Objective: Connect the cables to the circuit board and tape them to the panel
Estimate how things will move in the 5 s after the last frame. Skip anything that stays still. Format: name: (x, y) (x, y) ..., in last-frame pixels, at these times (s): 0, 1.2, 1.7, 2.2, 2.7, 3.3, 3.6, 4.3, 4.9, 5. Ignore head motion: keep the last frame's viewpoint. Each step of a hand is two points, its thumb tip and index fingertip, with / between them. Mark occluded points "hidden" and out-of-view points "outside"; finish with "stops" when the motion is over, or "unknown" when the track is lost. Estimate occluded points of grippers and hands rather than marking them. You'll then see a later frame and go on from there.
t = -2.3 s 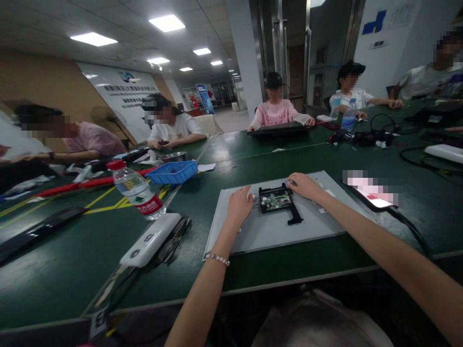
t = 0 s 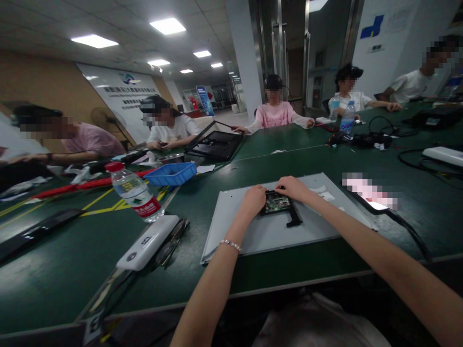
grey cable bundle: hidden (242, 221) (241, 220) (238, 225) (238, 229) (224, 242) stops
left hand: (263, 193)/(267, 193) (251, 185)/(253, 185) (245, 186)/(247, 188) (251, 201)/(252, 199) (253, 198)/(252, 202) (269, 198)/(263, 202) (274, 205)/(264, 198) stops
right hand: (276, 190)/(276, 192) (282, 184)/(277, 185) (283, 182)/(278, 183) (286, 189)/(281, 187) (286, 189)/(281, 187) (285, 189)/(279, 187) (285, 191)/(279, 189) (287, 188)/(281, 184) (319, 186)/(323, 187) (321, 188)/(320, 188)

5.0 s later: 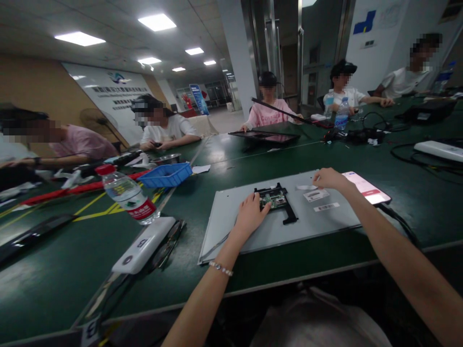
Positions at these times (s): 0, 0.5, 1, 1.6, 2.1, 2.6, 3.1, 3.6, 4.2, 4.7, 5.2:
white tape strip: (306, 187) (294, 178) (292, 182) (289, 204) (292, 208) (294, 207) (294, 208) (296, 206) (296, 183) (298, 182) (300, 180)
left hand: (269, 203)/(260, 194) (269, 203)/(258, 192) (269, 203)/(260, 193) (268, 200)/(259, 187) (283, 216)/(294, 209) (282, 217)/(296, 211) (283, 218)/(295, 210) (283, 218)/(295, 211) (255, 198)/(256, 191) (260, 197)/(259, 194) (263, 198)/(259, 193)
right hand: (316, 185)/(315, 185) (306, 176)/(303, 176) (301, 178)/(299, 178) (299, 198)/(295, 197) (296, 208)/(293, 206) (296, 204)/(293, 205) (295, 208)/(294, 208) (298, 207)/(294, 207) (308, 181)/(304, 179) (299, 185)/(294, 182) (301, 183)/(300, 179)

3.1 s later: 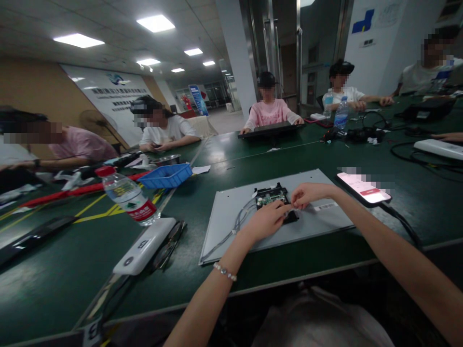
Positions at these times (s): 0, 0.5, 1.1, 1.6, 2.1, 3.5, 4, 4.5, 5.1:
white tape strip: (294, 207) (296, 206) (296, 183) (299, 182) (300, 180) hidden hidden hidden hidden
left hand: (284, 217)/(296, 209) (284, 218)/(296, 210) (256, 198)/(257, 191) (260, 197)/(259, 194) (263, 198)/(260, 193) (265, 200)/(262, 195) (265, 199)/(261, 195) (257, 195)/(254, 192) (247, 199)/(249, 187)
right hand: (295, 208)/(294, 208) (299, 207)/(295, 207) (308, 180)/(304, 179) (299, 185)/(294, 182) (301, 183)/(300, 179) (278, 180)/(273, 182) (284, 182)/(274, 183) (289, 182)/(284, 176) (297, 176)/(288, 173)

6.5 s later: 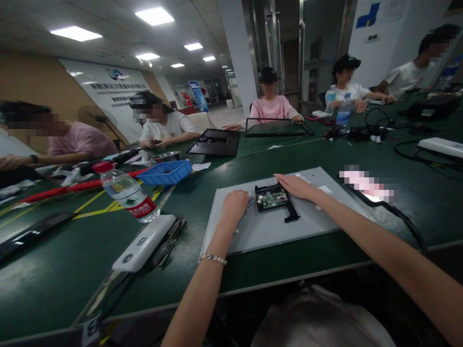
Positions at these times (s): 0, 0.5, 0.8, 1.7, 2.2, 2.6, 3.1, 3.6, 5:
grey cable bundle: (237, 227) (237, 226) (236, 227) (238, 229) (237, 229) (235, 230) (211, 252) stops
left hand: (248, 197)/(246, 199) (246, 196)/(246, 196) (250, 199)/(249, 199) (254, 194)/(257, 193) (252, 200)/(260, 193) (253, 197)/(259, 190) (258, 195)/(255, 191) (268, 199)/(262, 195) (267, 200)/(262, 194)
right hand: (280, 182)/(274, 175) (284, 183)/(277, 177) (288, 185)/(276, 179) (288, 184)/(277, 179) (288, 184)/(277, 180) (288, 184)/(277, 179) (287, 183)/(278, 180) (285, 184)/(283, 184) (280, 179)/(276, 179)

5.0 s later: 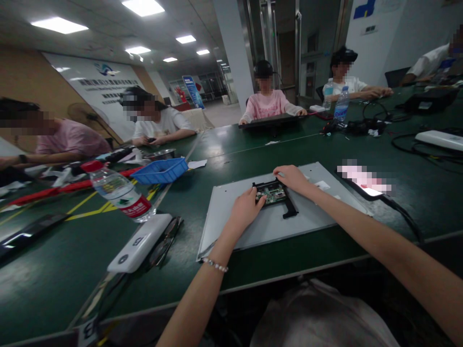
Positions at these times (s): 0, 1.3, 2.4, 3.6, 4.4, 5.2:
left hand: (265, 197)/(260, 191) (265, 197)/(260, 191) (264, 196)/(257, 183) (257, 193)/(252, 183) (266, 202)/(269, 192) (271, 202)/(273, 194)
right hand: (278, 175)/(273, 176) (273, 181)/(271, 182) (274, 175)/(271, 176) (276, 176)/(270, 177) (274, 178)/(267, 179) (291, 177)/(288, 178)

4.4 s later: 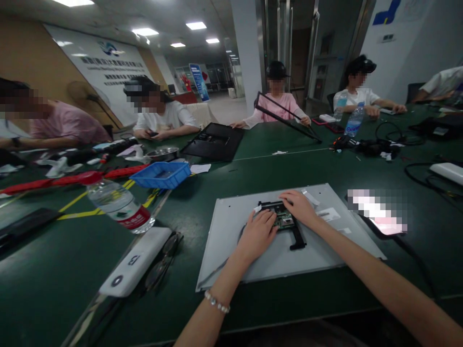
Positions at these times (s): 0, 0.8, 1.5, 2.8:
right hand: (285, 200)/(278, 199) (303, 201)/(300, 200) (298, 213)/(296, 214) (305, 217)/(300, 218)

